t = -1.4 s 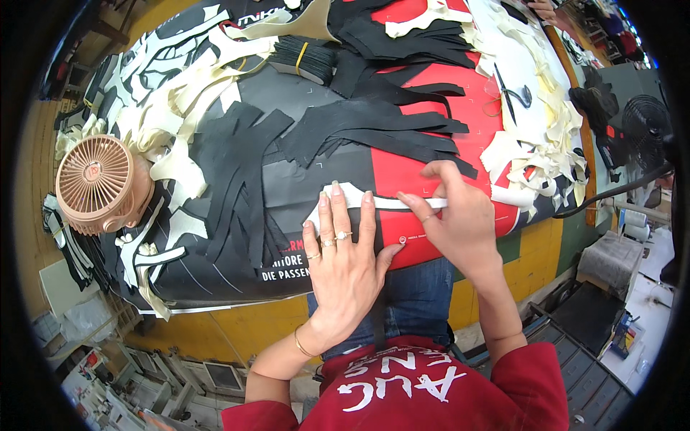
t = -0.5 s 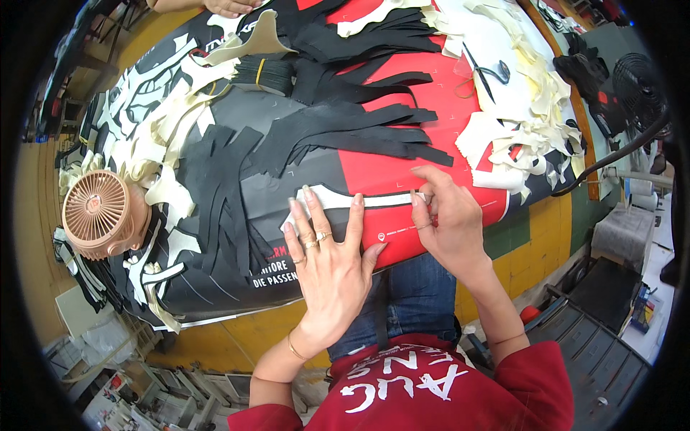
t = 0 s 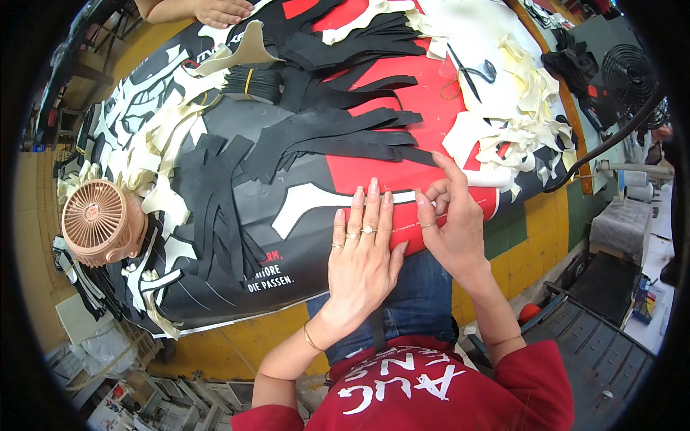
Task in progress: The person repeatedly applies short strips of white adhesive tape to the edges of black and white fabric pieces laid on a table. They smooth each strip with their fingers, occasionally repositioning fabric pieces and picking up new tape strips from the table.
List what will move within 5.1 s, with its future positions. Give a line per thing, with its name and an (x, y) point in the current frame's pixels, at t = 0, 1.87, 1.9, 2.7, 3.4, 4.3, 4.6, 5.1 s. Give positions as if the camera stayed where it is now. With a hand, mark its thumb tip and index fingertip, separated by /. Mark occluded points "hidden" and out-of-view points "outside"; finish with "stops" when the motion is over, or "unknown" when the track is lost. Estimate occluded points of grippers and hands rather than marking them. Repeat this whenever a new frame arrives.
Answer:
white Y-shaped adhesive strip: hidden hidden hidden (496, 91) (590, 43) (460, 226) (491, 167) (494, 187)
left hand: (401, 246)/(384, 195) (207, 256)/(188, 243) (238, 250)/(222, 236) (480, 177)/(479, 129) (486, 152)/(483, 113) (339, 132)/(318, 103) (289, 142)/(275, 117) (277, 132)/(276, 124)
right hand: (422, 199)/(433, 157) (505, 173)/(513, 154) (507, 162)/(515, 140) (502, 86)/(499, 82) (594, 50)/(585, 43) (467, 222)/(456, 213) (496, 158)/(479, 151) (501, 179)/(491, 180)

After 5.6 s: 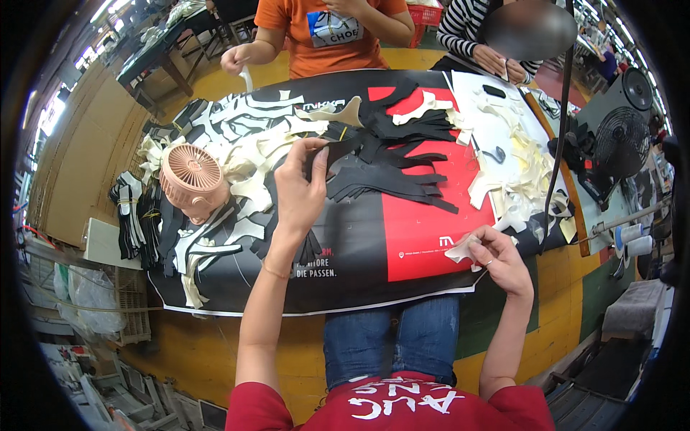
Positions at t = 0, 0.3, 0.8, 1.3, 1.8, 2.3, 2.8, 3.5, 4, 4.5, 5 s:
white Y-shaped adhesive strip: (464, 249) (501, 279) (427, 260) (441, 260) (410, 244) (371, 223) (372, 236) (400, 218) (374, 235) (371, 234) (366, 237)
black curved fabric piece: (343, 149) (437, 240) (395, 243) (399, 241) (379, 221) (354, 239) (343, 221) stops
left hand: (325, 151)/(325, 146) (428, 238)/(434, 223) (387, 273)/(382, 246) (402, 262)/(402, 238) (391, 264)/(372, 229) (366, 275)/(356, 248) (368, 278)/(359, 253) stops
right hand: (470, 244)/(465, 246) (507, 267)/(503, 264) (428, 253)/(431, 253) (446, 252)/(447, 251) (415, 237)/(410, 229) (369, 225)/(369, 214) (370, 239)/(369, 229) (390, 228)/(394, 224) (368, 238)/(372, 233) stops

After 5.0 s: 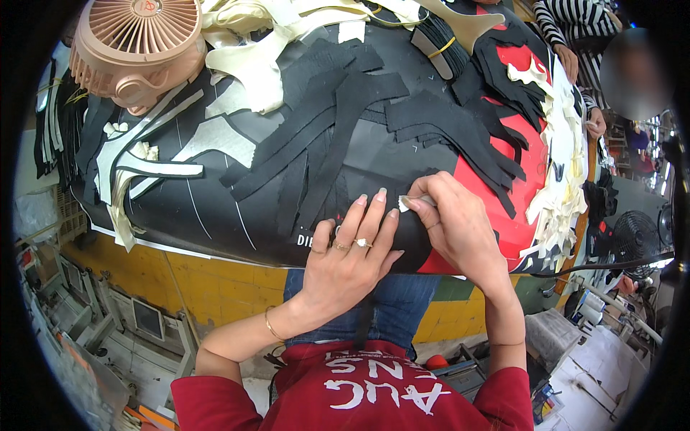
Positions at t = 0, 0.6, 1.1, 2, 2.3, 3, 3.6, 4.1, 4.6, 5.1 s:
white Y-shaped adhesive strip: (410, 203) (409, 202) (431, 193) (442, 185) (442, 204) (433, 207) stops
left hand: (387, 250)/(389, 215) (388, 249)/(391, 213) (384, 249)/(392, 206) (419, 256)/(436, 198) (425, 257)/(431, 191) (431, 256)/(425, 189) (428, 274)/(448, 218) (423, 286)/(451, 235) (424, 285)/(451, 234) (425, 291)/(450, 230)
right hand: (413, 201)/(417, 194) (413, 202)/(418, 195) (442, 188)/(452, 171) (435, 185)/(452, 163) (458, 209)/(467, 203) (446, 218)/(458, 220) (471, 237)/(481, 227) (477, 235)/(486, 224) (480, 238)/(495, 229) (472, 239)/(488, 229)

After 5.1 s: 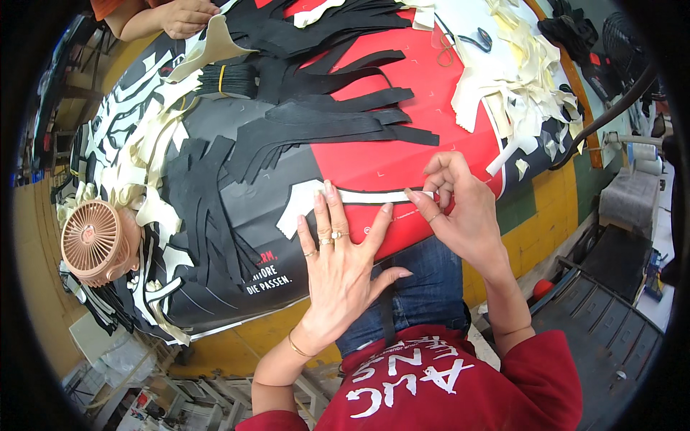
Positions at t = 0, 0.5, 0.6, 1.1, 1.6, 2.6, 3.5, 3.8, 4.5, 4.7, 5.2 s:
right hand: (416, 194)/(429, 171) (425, 188)/(443, 163) (427, 187)/(444, 159) (445, 195)/(449, 178) (440, 194)/(442, 180) (437, 189)/(441, 181) (437, 187)/(444, 180) (437, 187)/(444, 181) (439, 186)/(445, 183) (439, 185)/(447, 184) (443, 182)/(447, 175)

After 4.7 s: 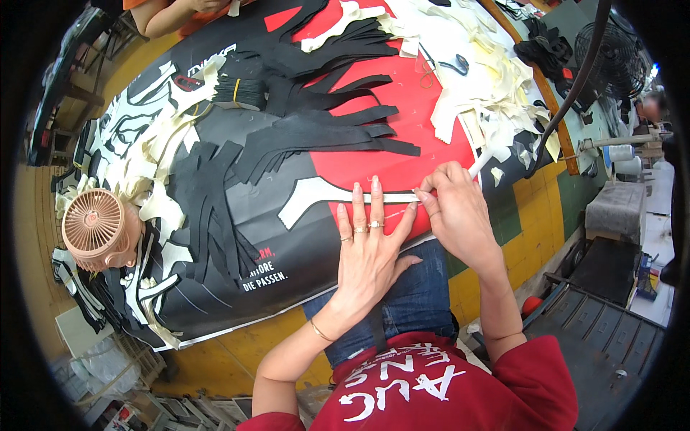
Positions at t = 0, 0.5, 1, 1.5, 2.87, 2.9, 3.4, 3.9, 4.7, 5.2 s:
white Y-shaped adhesive strip: (344, 195) (342, 195) (348, 185) (359, 186) hidden hidden hidden hidden hidden hidden
black curved fabric piece: (344, 189) (344, 189) (344, 189) (364, 184) hidden hidden hidden hidden hidden hidden
black curved fabric piece: hidden hidden hidden hidden (278, 134) (278, 134) (277, 146) (376, 204) (367, 168) (345, 172)
white Y-shaped adhesive strip: hidden hidden hidden hidden hidden hidden hidden hidden (435, 100) (461, 60)
left hand: (415, 259)/(414, 204) (418, 263)/(398, 196) (420, 254)/(400, 189) (349, 174)/(320, 151) (202, 258)/(160, 244) (227, 252)/(185, 232) (309, 199)/(268, 165) (296, 202)/(260, 169) (351, 198)/(364, 169) (447, 168)/(434, 127)
right hand: (422, 192)/(429, 192) (425, 190)/(429, 184) (446, 213)/(433, 183) (456, 222)/(448, 197) (286, 145)/(290, 126) (285, 146)/(290, 126) (286, 153)/(293, 142) (384, 183)/(392, 169) (431, 107)/(435, 89) (468, 57)/(461, 53)

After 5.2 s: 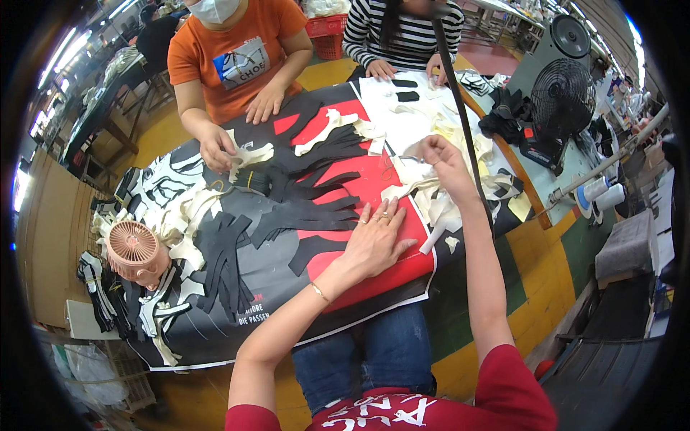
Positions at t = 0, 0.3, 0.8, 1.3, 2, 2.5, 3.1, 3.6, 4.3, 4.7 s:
black curved fabric piece: (326, 246) (326, 246) (329, 243) (306, 262) (297, 258) stops
white Y-shaped adhesive strip: (417, 150) (486, 132) (392, 253) (307, 272) (310, 261) (309, 260) (307, 261) (308, 260) (302, 261) (327, 255)
left hand: (411, 242)/(401, 209) (414, 242)/(400, 209) (394, 273)/(389, 240) (318, 311)/(296, 279) (323, 316)/(295, 284) (323, 315)/(295, 285) (323, 315)/(292, 279) (321, 318)/(293, 280) (318, 308)/(289, 273) (342, 292)/(308, 251)
right hand: (421, 146)/(418, 144) (499, 108)/(494, 110) (385, 228)/(378, 225) (303, 276)/(300, 262) (306, 260)/(319, 261) (304, 261)/(315, 260) (303, 263)/(314, 259) (310, 251)/(320, 247) (309, 255)/(317, 250) (344, 256)/(349, 239)

